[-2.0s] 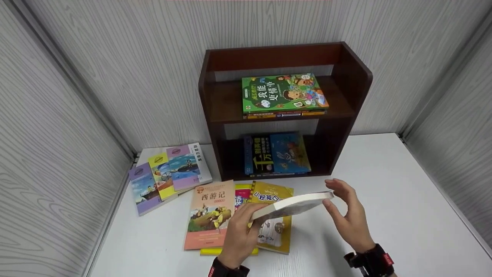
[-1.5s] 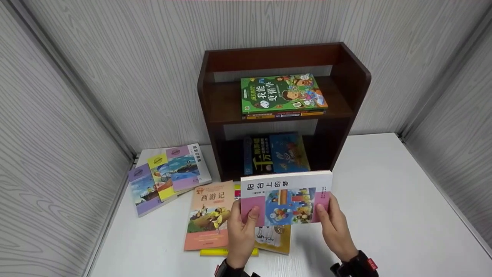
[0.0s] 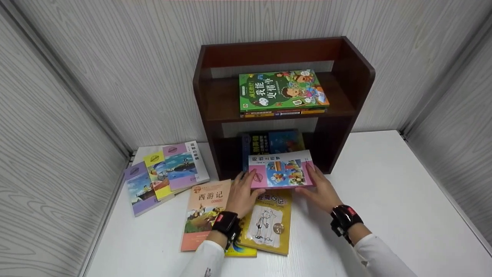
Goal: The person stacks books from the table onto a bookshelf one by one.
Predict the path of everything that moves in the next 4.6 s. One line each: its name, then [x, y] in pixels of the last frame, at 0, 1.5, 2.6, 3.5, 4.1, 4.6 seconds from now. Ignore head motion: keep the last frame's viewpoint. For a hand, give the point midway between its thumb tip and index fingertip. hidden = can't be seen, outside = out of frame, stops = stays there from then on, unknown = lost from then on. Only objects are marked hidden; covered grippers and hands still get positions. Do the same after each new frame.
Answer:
pink and white illustrated book: [281, 170] [275, 154] stops
left hand: [257, 175] [247, 169] [246, 169] [247, 166] [250, 187] [251, 216]
right hand: [298, 172] [294, 160] [295, 161] [306, 164] [308, 181] [296, 207]

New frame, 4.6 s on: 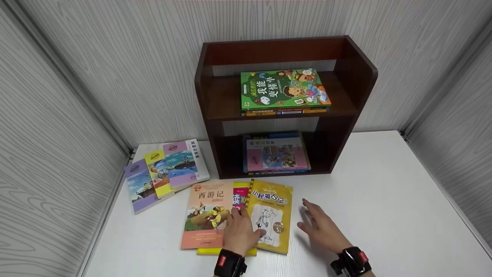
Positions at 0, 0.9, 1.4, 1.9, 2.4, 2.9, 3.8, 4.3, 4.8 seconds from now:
yellow Wimpy Kid book: [268, 215] [270, 213] [273, 201] [277, 199] [279, 208] [286, 225] [282, 211] [283, 212] [288, 203]
left hand: [251, 214] [247, 204] [249, 202] [253, 205] [242, 192] [252, 195] [241, 201] [243, 204] [253, 199]
right hand: [296, 206] [295, 209] [298, 201] [295, 201] [300, 205] [307, 206] [316, 196] [300, 210] [306, 207]

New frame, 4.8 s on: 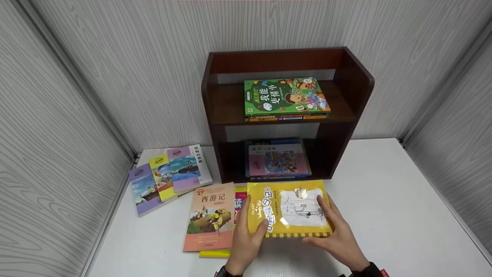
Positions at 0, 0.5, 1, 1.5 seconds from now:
yellow Wimpy Kid book: [289, 207] [296, 183] [297, 140] [291, 114]
left hand: [255, 202] [261, 189] [259, 147] [258, 117]
right hand: [307, 210] [320, 190] [324, 149] [315, 117]

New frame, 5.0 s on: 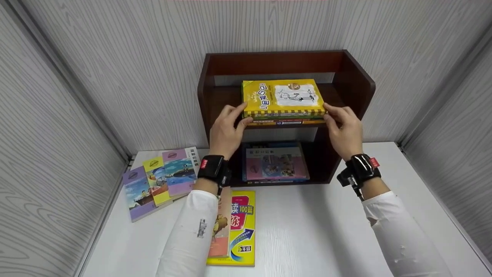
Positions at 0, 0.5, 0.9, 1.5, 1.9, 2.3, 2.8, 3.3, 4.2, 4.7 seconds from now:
peach Journey to the West book: [221, 223] [221, 223] [221, 223] [221, 223] [221, 223] [209, 226] [209, 227] [208, 227] [236, 228] [266, 232]
left hand: [246, 106] [246, 105] [237, 115] [226, 169] [226, 207] [228, 217] [225, 216] [220, 215] [239, 210] [273, 227]
right hand: [321, 106] [321, 107] [324, 119] [321, 152] [301, 188] [289, 210] [286, 214] [286, 215] [291, 207] [293, 203]

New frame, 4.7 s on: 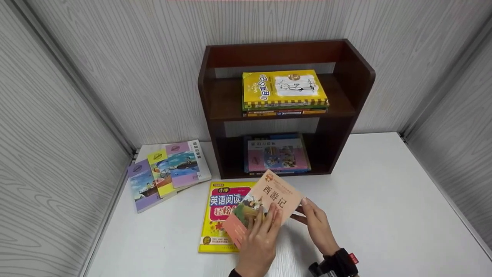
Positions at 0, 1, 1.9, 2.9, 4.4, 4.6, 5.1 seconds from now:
peach Journey to the West book: [262, 210] [281, 203] [287, 218] [278, 209] [285, 187] [285, 184] [287, 181]
left hand: [275, 215] [290, 225] [275, 202] [246, 200] [245, 185] [247, 183] [258, 187]
right hand: [294, 192] [305, 190] [297, 207] [314, 199] [313, 192] [315, 189] [317, 180]

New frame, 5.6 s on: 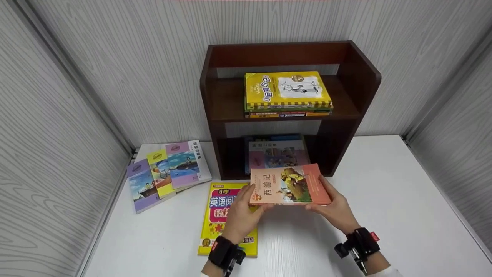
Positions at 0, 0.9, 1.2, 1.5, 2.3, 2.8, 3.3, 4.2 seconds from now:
peach Journey to the West book: [288, 185] [280, 163] [280, 163] [278, 159] [279, 154] stops
left hand: [261, 188] [257, 168] [257, 168] [256, 166] [252, 163] [250, 163] [249, 163] [245, 174]
right hand: [310, 185] [297, 168] [297, 168] [300, 165] [302, 163] [302, 162] [301, 163] [308, 171]

